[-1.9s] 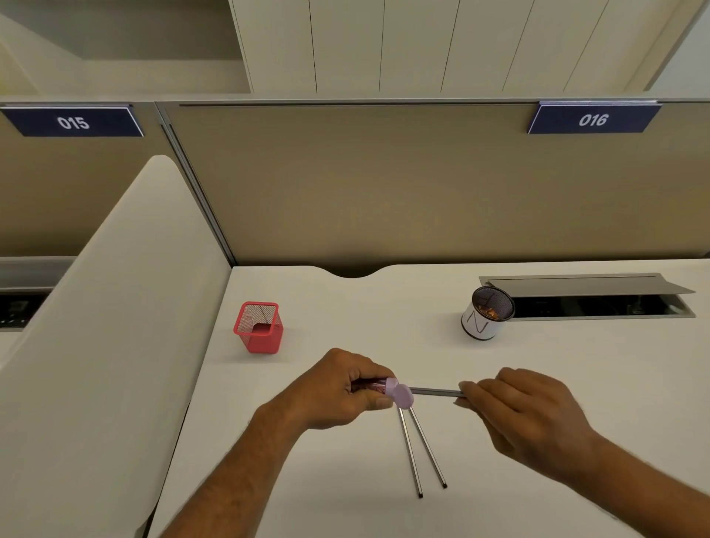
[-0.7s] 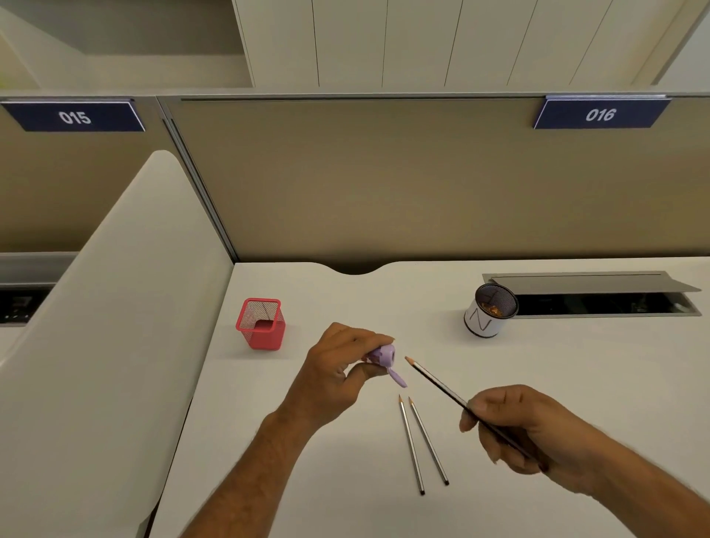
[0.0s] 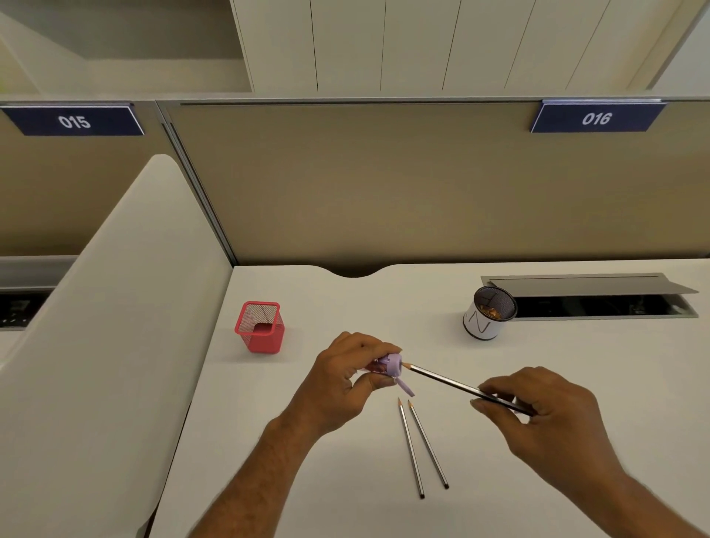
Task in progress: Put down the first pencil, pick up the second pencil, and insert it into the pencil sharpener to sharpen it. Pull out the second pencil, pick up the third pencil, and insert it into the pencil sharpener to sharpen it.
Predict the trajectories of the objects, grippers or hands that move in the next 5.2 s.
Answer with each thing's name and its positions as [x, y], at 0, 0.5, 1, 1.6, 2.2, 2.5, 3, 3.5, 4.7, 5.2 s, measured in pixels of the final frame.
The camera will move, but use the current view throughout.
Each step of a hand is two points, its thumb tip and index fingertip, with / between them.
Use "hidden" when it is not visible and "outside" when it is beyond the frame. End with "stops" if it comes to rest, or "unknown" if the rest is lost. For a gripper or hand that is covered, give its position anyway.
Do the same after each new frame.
purple pencil sharpener body: [376, 366] [381, 364] [379, 362] [383, 369] [379, 389] [375, 392] [379, 391] [380, 391] [372, 391] [378, 393]
purple pencil sharpener cap: [394, 365] [403, 360] [403, 357] [403, 367] [402, 393] [396, 395] [399, 393] [399, 393] [392, 393] [398, 396]
black and silver pencil: [468, 389] [471, 426] [471, 426] [489, 399] [466, 402] [461, 409] [452, 411] [458, 409] [452, 402] [456, 414]
left hand: [390, 373]/[397, 349] [403, 366]/[408, 344] [404, 363]/[408, 339] [402, 374]/[408, 350] [397, 400]/[409, 384] [392, 401]/[406, 391] [392, 399]/[407, 386] [392, 397]/[407, 389] [385, 400]/[400, 392] [391, 403]/[404, 394]
right hand: [478, 411]/[484, 396] [479, 518]/[441, 456] [462, 459]/[441, 449] [488, 415]/[493, 402] [483, 407]/[485, 395] [473, 416]/[482, 415] [465, 428]/[477, 428] [467, 403]/[480, 424] [463, 413]/[460, 403] [457, 405]/[475, 443]

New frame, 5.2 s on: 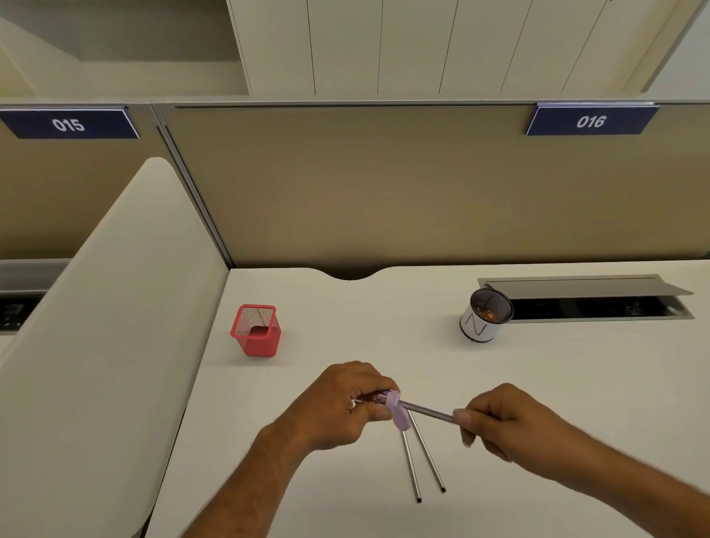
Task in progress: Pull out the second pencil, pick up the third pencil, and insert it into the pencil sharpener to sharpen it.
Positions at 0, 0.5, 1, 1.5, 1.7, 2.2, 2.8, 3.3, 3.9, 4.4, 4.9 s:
purple pencil sharpener body: [374, 397] [374, 397] [376, 400] [373, 401] [376, 401] [373, 393] [359, 376] [366, 380] [368, 401] [376, 408] [370, 408]
purple pencil sharpener cap: [394, 400] [394, 401] [396, 404] [394, 405] [393, 407] [386, 396] [377, 375] [385, 378] [392, 402] [395, 409] [395, 412]
black and silver pencil: [451, 418] [451, 410] [453, 422] [450, 417] [448, 424] [465, 441] [467, 427] [455, 414] [452, 407] [449, 422] [451, 419]
left hand: [387, 407]/[400, 398] [398, 416]/[404, 385] [395, 411]/[402, 391] [397, 412]/[401, 389] [390, 410]/[401, 395] [386, 390]/[391, 388] [388, 384]/[381, 356] [396, 387]/[390, 359] [398, 409]/[400, 390] [397, 414]/[403, 394] [399, 423]/[405, 402]
right hand: [453, 409]/[470, 447] [460, 420]/[463, 426] [455, 410]/[478, 450] [460, 428]/[475, 435] [449, 435]/[464, 446] [450, 430]/[454, 467] [460, 441]/[458, 442] [453, 435]/[462, 425] [464, 409]/[468, 401] [451, 421]/[463, 441] [458, 423]/[468, 419]

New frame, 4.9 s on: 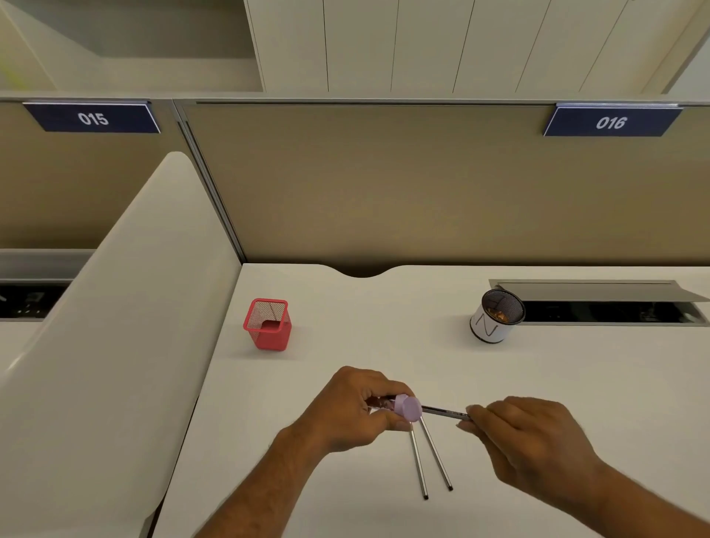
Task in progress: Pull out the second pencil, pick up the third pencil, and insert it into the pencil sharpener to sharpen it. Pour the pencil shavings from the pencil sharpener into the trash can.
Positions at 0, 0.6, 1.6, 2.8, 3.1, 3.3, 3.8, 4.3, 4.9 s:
purple pencil sharpener body: [382, 403] [391, 398] [379, 376] [362, 399] [357, 405] [356, 407] [359, 411] [371, 416] [374, 418]
purple pencil sharpener cap: [407, 407] [404, 399] [397, 368] [373, 394] [370, 398] [370, 400] [372, 401] [387, 404] [390, 409]
black and silver pencil: [463, 416] [457, 423] [465, 417] [401, 439] [399, 446] stops
left hand: [411, 419]/[417, 398] [406, 391]/[412, 382] [412, 379]/[405, 349] [380, 404]/[380, 386] [380, 410]/[377, 386] [380, 412]/[378, 388] [383, 409]/[379, 387] [394, 414]/[388, 387] [397, 414]/[388, 394]
right hand: [470, 420]/[479, 417] [457, 420]/[468, 454] [469, 489]/[444, 435] [392, 440]/[399, 441] [394, 447]/[399, 446] [396, 452]/[401, 449] [388, 401]/[394, 394] [397, 401]/[394, 393] [384, 415]/[386, 403]

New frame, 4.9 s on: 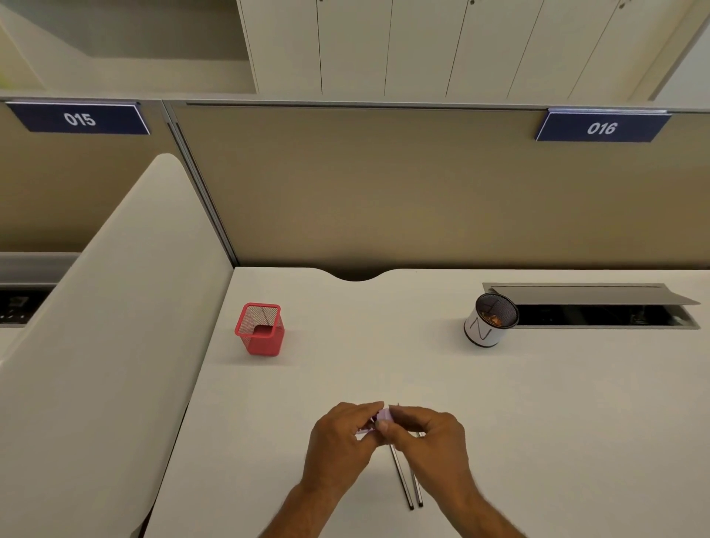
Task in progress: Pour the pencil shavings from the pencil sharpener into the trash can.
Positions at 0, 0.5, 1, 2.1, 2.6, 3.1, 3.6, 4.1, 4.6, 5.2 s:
purple pencil sharpener body: [368, 426] [388, 416] [436, 361] [496, 299] [495, 300] [497, 301] [496, 299] [489, 285] [494, 295] [489, 292]
purple pencil sharpener cap: [384, 416] [405, 405] [453, 352] [508, 294] [515, 298] [514, 302] [515, 302] [517, 296] [519, 302] [525, 296]
left hand: [391, 422]/[383, 401] [409, 412]/[403, 393] [454, 360]/[448, 344] [504, 296]/[504, 286] [492, 308]/[490, 292] [493, 304]/[498, 284] [494, 302]/[499, 284] [502, 293]/[487, 280] [486, 302]/[495, 280] [493, 297]/[489, 279]
right hand: [378, 422]/[380, 410] [395, 413]/[398, 393] [448, 359]/[453, 343] [504, 298]/[503, 290] [511, 299]/[513, 295] [509, 300]/[520, 277] [512, 299]/[516, 289] [523, 294]/[512, 294] [517, 299]/[520, 289] [523, 300]/[529, 288]

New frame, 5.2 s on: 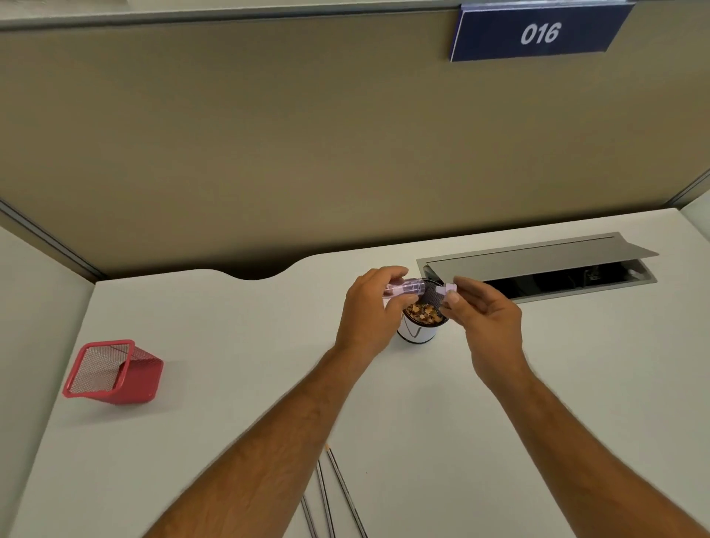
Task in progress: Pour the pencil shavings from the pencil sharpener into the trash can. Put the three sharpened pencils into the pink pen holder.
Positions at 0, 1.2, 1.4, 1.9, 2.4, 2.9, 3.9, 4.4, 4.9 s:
purple pencil sharpener body: [404, 288] [317, 392] [315, 395] [313, 397] [326, 448] [387, 467] [379, 469] stops
purple pencil sharpener cap: [447, 292] [353, 390] [348, 395] [346, 395] [351, 460] [401, 490] [394, 489] stops
black and silver pencil: [306, 509] [306, 509] [306, 509] [306, 509] [306, 509] [306, 509] [306, 509] [300, 516] [248, 519]
black and silver pencil: [325, 500] [325, 500] [325, 500] [325, 500] [325, 500] [325, 500] [325, 500] [325, 505] [306, 494]
left hand: [411, 293]/[405, 269] [341, 403]/[329, 375] [338, 404]/[327, 374] [332, 403]/[324, 373] [329, 459]/[340, 422] outside/[212, 489] [278, 482]/[263, 494] [293, 474]/[282, 486] [253, 478]/[244, 489]
right hand: [449, 293]/[455, 276] [353, 406]/[346, 376] [346, 409]/[339, 381] [347, 406]/[335, 376] [339, 478]/[343, 463] [392, 490]/[401, 498] [312, 506]/[326, 505] [310, 496]/[323, 503] [301, 484]/[310, 503]

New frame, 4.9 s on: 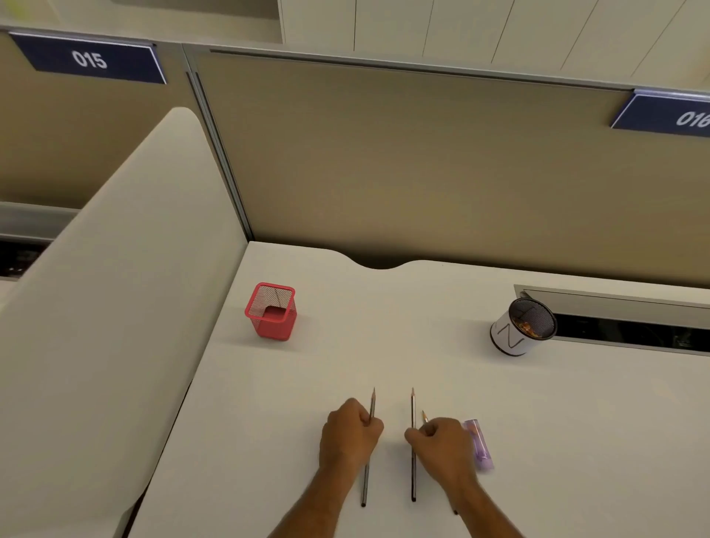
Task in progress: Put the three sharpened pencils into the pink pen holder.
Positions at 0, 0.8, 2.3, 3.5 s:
black and silver pencil: [368, 447] [256, 282] [253, 311] [253, 311]
black and silver pencil: [413, 445] [302, 297] [260, 314] [260, 314]
black and silver pencil: [439, 464] [439, 464] [439, 464] [313, 287]
left hand: [375, 417]/[368, 423] [265, 278]/[250, 272] [266, 361]/[221, 333] [316, 414]/[286, 381]
right hand: [411, 435]/[420, 450] [303, 295]/[304, 291] [408, 398]/[418, 393] [324, 290]/[322, 285]

